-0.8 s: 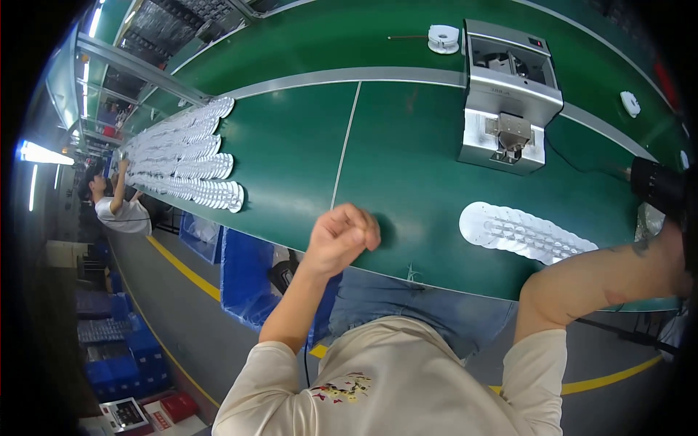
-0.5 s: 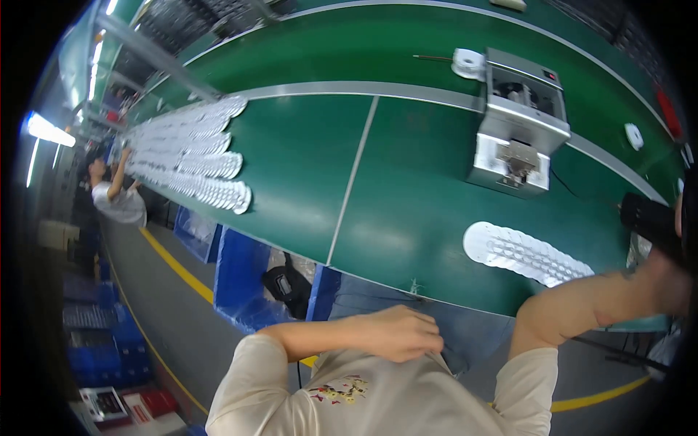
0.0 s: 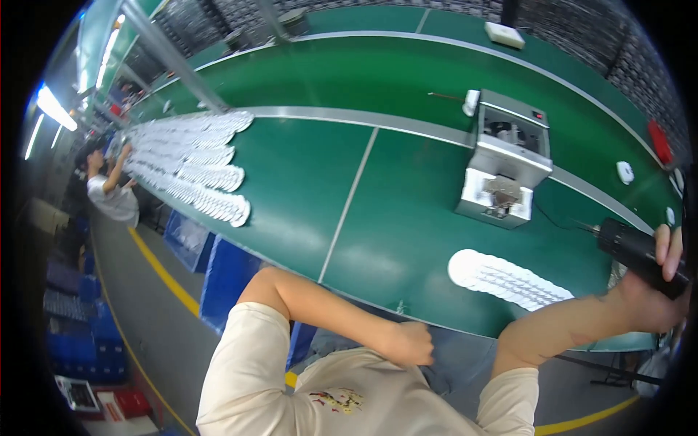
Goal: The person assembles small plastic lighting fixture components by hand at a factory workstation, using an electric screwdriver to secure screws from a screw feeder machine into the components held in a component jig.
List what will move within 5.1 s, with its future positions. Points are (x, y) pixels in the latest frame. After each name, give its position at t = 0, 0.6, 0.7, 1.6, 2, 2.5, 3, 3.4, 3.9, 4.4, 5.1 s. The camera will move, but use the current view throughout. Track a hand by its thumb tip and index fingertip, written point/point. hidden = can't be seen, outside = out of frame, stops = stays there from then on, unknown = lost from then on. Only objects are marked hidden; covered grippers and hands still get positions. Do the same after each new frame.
black electric screwdriver: (645, 256) (623, 292) (620, 319) (583, 391) (601, 355) (608, 343) (604, 351) (599, 357) (632, 293) (666, 210) (666, 199)
left hand: (411, 358)/(420, 355) (394, 364)/(416, 367) (392, 367)/(411, 368) (490, 319)/(519, 292) (495, 293)/(520, 270) (499, 292)/(514, 274) (499, 288)/(512, 277) (496, 289)/(512, 278) (498, 263)/(510, 260) (504, 129)/(503, 101) (497, 129)/(487, 95)

